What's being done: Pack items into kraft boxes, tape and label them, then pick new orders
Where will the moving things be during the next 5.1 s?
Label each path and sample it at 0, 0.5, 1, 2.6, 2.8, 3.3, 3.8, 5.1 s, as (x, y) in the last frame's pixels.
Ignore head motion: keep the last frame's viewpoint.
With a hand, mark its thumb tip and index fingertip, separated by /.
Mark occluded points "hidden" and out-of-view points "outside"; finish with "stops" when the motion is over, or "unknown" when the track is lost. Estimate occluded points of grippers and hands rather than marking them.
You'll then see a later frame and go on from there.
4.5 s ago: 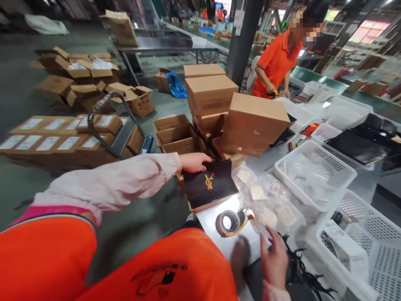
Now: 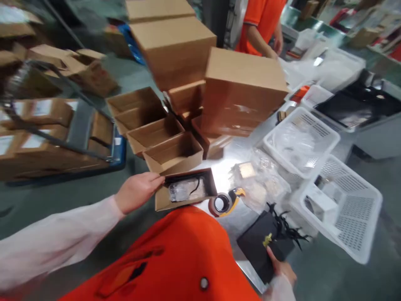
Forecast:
black gift bag with gold logo: hidden (280, 264) (287, 238) (165, 137) (168, 136) (187, 152) (183, 150) (177, 162)
left hand: (163, 183)/(166, 183) (215, 208)/(222, 197) (279, 228)/(314, 193) (143, 114)/(156, 111) (148, 118)/(159, 114) (173, 152)/(179, 150) (164, 148)/(173, 145) (171, 156)/(175, 155)

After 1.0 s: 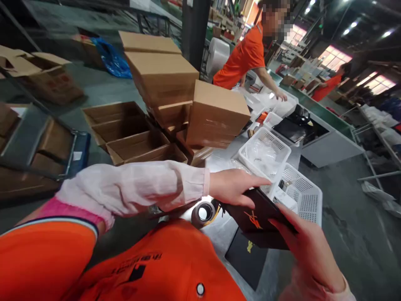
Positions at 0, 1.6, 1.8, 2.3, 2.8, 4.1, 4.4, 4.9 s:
black gift bag with gold logo: (258, 219) (151, 148) (153, 147) (170, 163) (168, 161) (158, 174) (166, 167) (164, 162)
left hand: (252, 210)/(271, 182) (132, 126)/(144, 123) (135, 130)/(145, 126) (156, 163)/(162, 161) (147, 159)/(156, 156) (153, 167)/(156, 167) (154, 169)/(157, 165) (146, 162)/(149, 162)
right hand: (274, 222)/(268, 209) (244, 201)/(244, 201) (204, 172)/(201, 168) (182, 163)/(180, 164) (175, 166)/(178, 168) unknown

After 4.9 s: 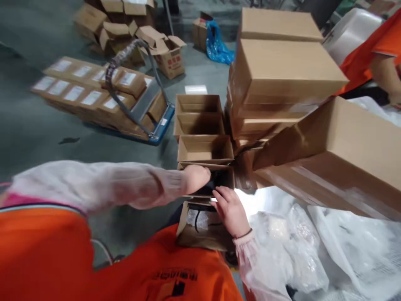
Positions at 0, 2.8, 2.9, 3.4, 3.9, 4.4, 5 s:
black gift bag with gold logo: hidden hidden hidden hidden hidden outside (181, 121)
left hand: (201, 175)/(204, 173) (214, 201)/(214, 196) (215, 204)/(211, 200) (217, 215)/(221, 202) outside/(268, 270) outside (169, 98)/(181, 98)
right hand: (219, 201)/(217, 193) (216, 207)/(219, 206) (222, 212)/(224, 207) unknown

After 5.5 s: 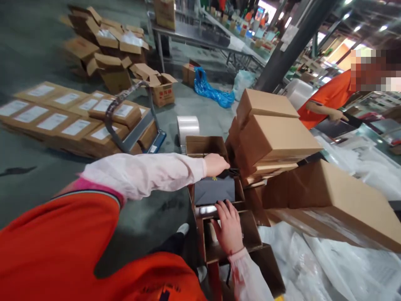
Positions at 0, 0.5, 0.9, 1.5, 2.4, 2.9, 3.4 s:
black gift bag with gold logo: (214, 189) (215, 198) (216, 179) (217, 197) (213, 195) (217, 201) (217, 201)
left hand: (222, 169)/(223, 172) (229, 184)/(227, 186) (220, 165)/(229, 165) (216, 189)/(217, 188) (208, 192)/(209, 194) (216, 213)/(210, 210) unknown
right hand: (214, 219)/(214, 206) (210, 220)/(212, 197) (230, 189)/(235, 184) (224, 192)/(226, 192) (205, 205)/(213, 205) unknown

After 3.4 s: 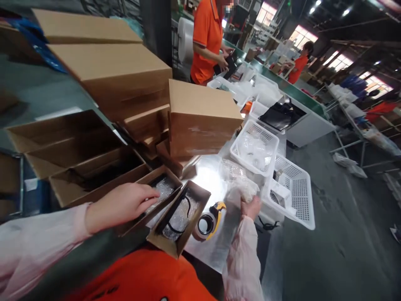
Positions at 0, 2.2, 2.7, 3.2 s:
black gift bag with gold logo: hidden hidden (249, 257) (246, 241)
right hand: (243, 192)/(249, 197) (250, 201)/(252, 203) (252, 251)/(260, 260) (280, 265)/(301, 281)

